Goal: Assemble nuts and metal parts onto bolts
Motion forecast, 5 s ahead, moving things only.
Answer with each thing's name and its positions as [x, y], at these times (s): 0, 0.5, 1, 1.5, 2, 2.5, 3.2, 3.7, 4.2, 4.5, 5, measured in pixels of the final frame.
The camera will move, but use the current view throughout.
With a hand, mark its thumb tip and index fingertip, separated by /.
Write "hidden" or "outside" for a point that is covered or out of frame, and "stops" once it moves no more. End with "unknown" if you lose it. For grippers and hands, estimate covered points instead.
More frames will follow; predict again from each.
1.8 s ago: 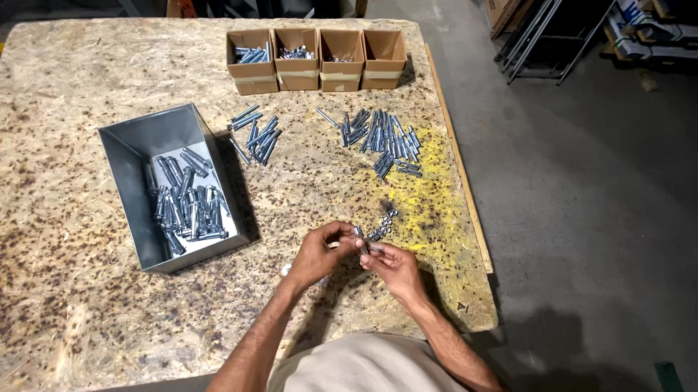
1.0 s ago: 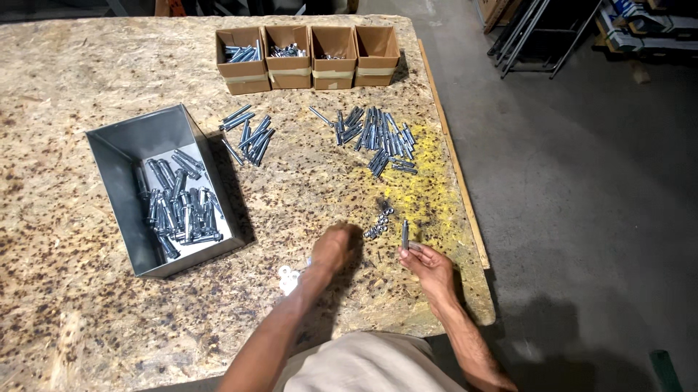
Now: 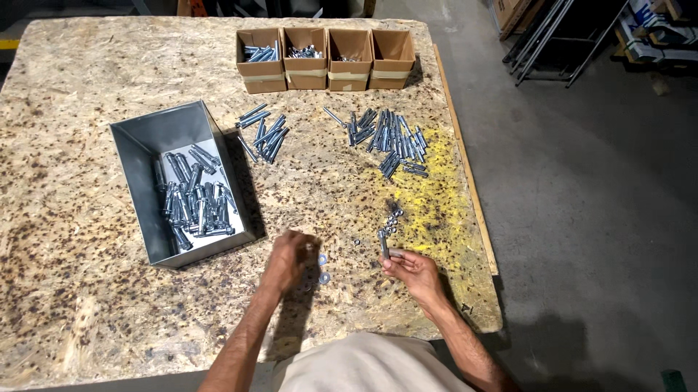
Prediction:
steel sleeve anchor bolt: [384, 246] [368, 246] [391, 239] [384, 243] [376, 247] [385, 251] [384, 249] [383, 251] [382, 253] stops
left hand: [306, 260]/[315, 241] [365, 242]/[363, 234] [350, 249]/[349, 242] [337, 251]/[350, 247] [309, 275]/[316, 260] [306, 263]/[318, 257] [308, 264]/[315, 258] [312, 269]/[315, 258] [313, 273]/[316, 261] [303, 273]/[309, 264] [330, 268]/[330, 252]
right hand: [385, 262]/[385, 250] [372, 270]/[375, 249] [391, 258]/[390, 245] [384, 261]/[384, 249] [378, 266]/[377, 254] [386, 264]/[378, 254] [384, 267]/[381, 256] [383, 270]/[382, 260] [383, 273]/[382, 260] [381, 272]/[380, 261] [379, 273]/[376, 261]

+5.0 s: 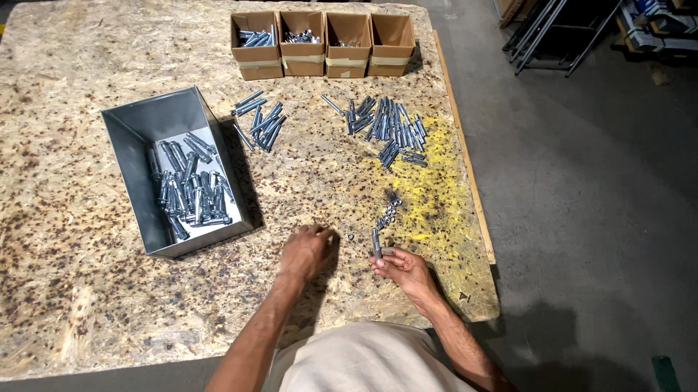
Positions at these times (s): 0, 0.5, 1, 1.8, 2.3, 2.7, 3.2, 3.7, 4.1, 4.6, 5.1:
small steel hex nut: [350, 236] [350, 236] [349, 232] [347, 226] [368, 232] [368, 235] [372, 245] [364, 240] [359, 237] [354, 231] [353, 245]
flat steel washer: hidden hidden [359, 239] [384, 228] [371, 239] [368, 239] [367, 241] [365, 242] [361, 239] [357, 231] [355, 245]
left hand: [328, 257]/[329, 241] [302, 253]/[312, 247] [356, 239]/[358, 237] [346, 239]/[354, 230] [367, 234]/[369, 227] [366, 239]/[369, 234] [348, 246]/[370, 244] [344, 240]/[360, 252] [337, 241]/[355, 244] [351, 236]/[355, 230] [356, 249]/[353, 226]
right hand: [378, 262]/[375, 250] [375, 263]/[374, 251] [368, 265]/[368, 252] [388, 254]/[388, 240] [384, 261]/[384, 246] [382, 260]/[382, 245] [382, 260]/[382, 245] [381, 257]/[379, 242] [382, 259]/[378, 244] [388, 247]/[386, 231] [383, 251]/[382, 239]

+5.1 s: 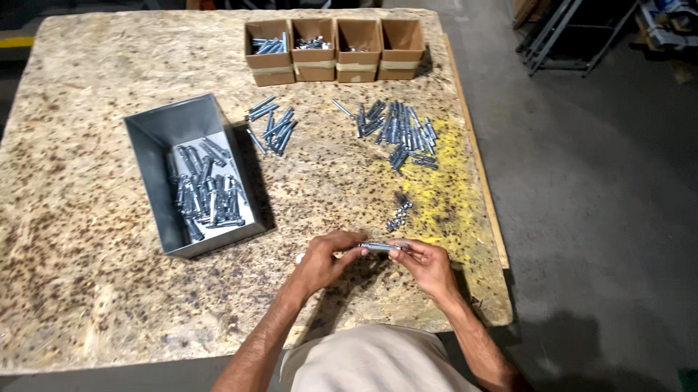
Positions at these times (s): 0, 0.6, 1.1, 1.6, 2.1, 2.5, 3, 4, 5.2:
steel sleeve anchor bolt: [378, 247] [182, 206] hidden hidden hidden hidden hidden hidden hidden
slotted metal sleeve: hidden hidden hidden [361, 125] [360, 121] [357, 123] [350, 138] [394, 254] [381, 254]
left hand: [366, 250]/[363, 228] [193, 199]/[182, 198] [205, 186]/[193, 190] [331, 167]/[332, 159] [362, 137]/[354, 135] [364, 131]/[355, 137] [342, 154]/[342, 163] [382, 274]/[381, 264] [373, 254]/[364, 251]
right hand: [393, 253]/[391, 241] [433, 239]/[428, 225] [409, 250]/[405, 236] [389, 232]/[374, 254] [389, 244]/[385, 244] [398, 238]/[393, 234] [401, 239]/[392, 233] [392, 255]/[384, 251] [386, 268]/[389, 246]

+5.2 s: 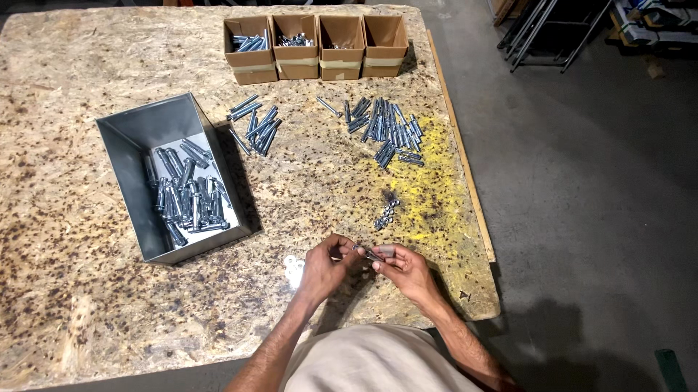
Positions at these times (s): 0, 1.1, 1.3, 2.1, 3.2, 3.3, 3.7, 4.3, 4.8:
slotted metal sleeve: [370, 254] [368, 247] [375, 233] [382, 222] [388, 239] [389, 237] [404, 226] [395, 226] [377, 240]
threaded steel bolt: [264, 135] [264, 135] [264, 135] [260, 127] [331, 222] [335, 227] [370, 242] stops
left hand: [362, 254]/[353, 251] [354, 230]/[349, 246] [305, 175]/[303, 182] [248, 131]/[261, 135] [332, 246]/[329, 233] [333, 247]/[333, 234] [354, 262]/[357, 249] [354, 259]/[358, 248] [358, 258]/[353, 239]
right hand: [375, 267]/[377, 245] [374, 254]/[372, 241] [381, 244]/[380, 233] [384, 237]/[384, 224] [386, 244]/[382, 237] [388, 241]/[385, 235] [399, 231]/[399, 223] [389, 234]/[390, 221] [365, 251]/[369, 236]

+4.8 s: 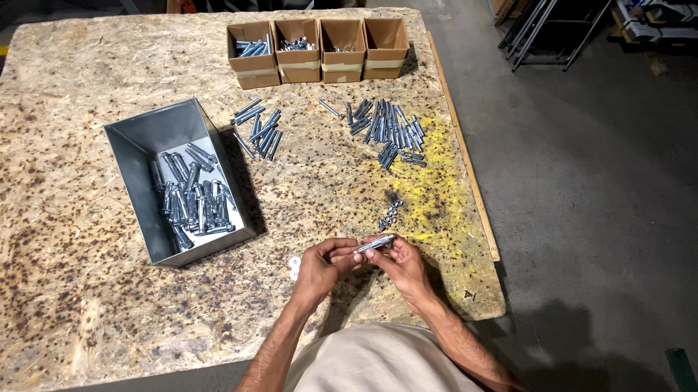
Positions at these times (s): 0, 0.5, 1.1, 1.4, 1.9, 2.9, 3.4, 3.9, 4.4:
slotted metal sleeve: [380, 242] [356, 235] [354, 233] [352, 233] [349, 232] [347, 231] [363, 245] [362, 237] [373, 242]
threaded steel bolt: [369, 246] [354, 238] [353, 235] [351, 235] [349, 234] [346, 232] [360, 245] [362, 237] [374, 242]
left hand: [361, 260]/[356, 241] [350, 254]/[348, 245] [349, 252]/[347, 244] [347, 251]/[345, 243] [344, 248]/[343, 241] [341, 249]/[339, 242] [358, 263]/[355, 249] [356, 259]/[353, 249] [358, 262]/[361, 257]
right hand: [368, 253]/[371, 238] [383, 242]/[374, 243] [378, 251]/[376, 234] [383, 254]/[388, 234] [387, 256]/[385, 244] [375, 256]/[368, 240] [364, 255]/[363, 250] [358, 252]/[358, 242] [373, 257]/[371, 242]

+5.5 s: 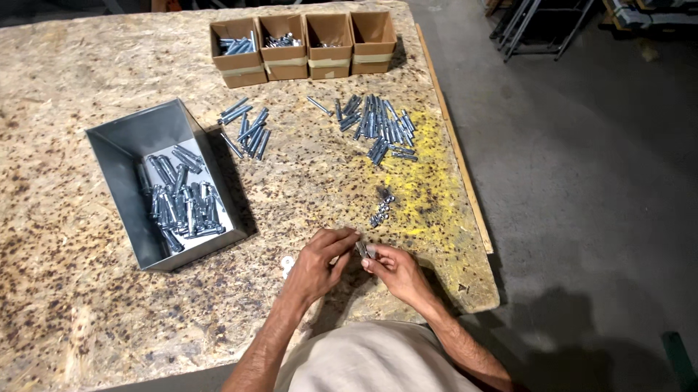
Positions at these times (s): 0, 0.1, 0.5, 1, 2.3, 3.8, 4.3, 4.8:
slotted metal sleeve: [364, 252] [367, 253] [394, 248] [404, 246] [379, 250] [366, 239] [191, 196] hidden
threaded steel bolt: [364, 252] [367, 253] [393, 246] [403, 244] [377, 249] [364, 239] [188, 196] hidden
flat steel washer: [359, 243] [363, 245] [390, 240] [401, 238] hidden [354, 238] hidden hidden
small steel hex nut: [374, 222] [374, 222] [374, 222] [377, 216] [371, 244] [351, 237] hidden hidden
left hand: [352, 248]/[360, 237] [354, 252]/[363, 240] [374, 223]/[378, 215] [366, 235]/[374, 231] [353, 242]/[373, 247] [351, 234]/[353, 229] [205, 199]/[196, 187] [182, 209]/[175, 204]
right hand: [366, 263]/[364, 246] [368, 264]/[367, 247] [389, 258]/[389, 244] [399, 257]/[402, 243] [371, 255]/[368, 243] [383, 245]/[378, 237] [384, 247]/[384, 223] [409, 234]/[406, 220]

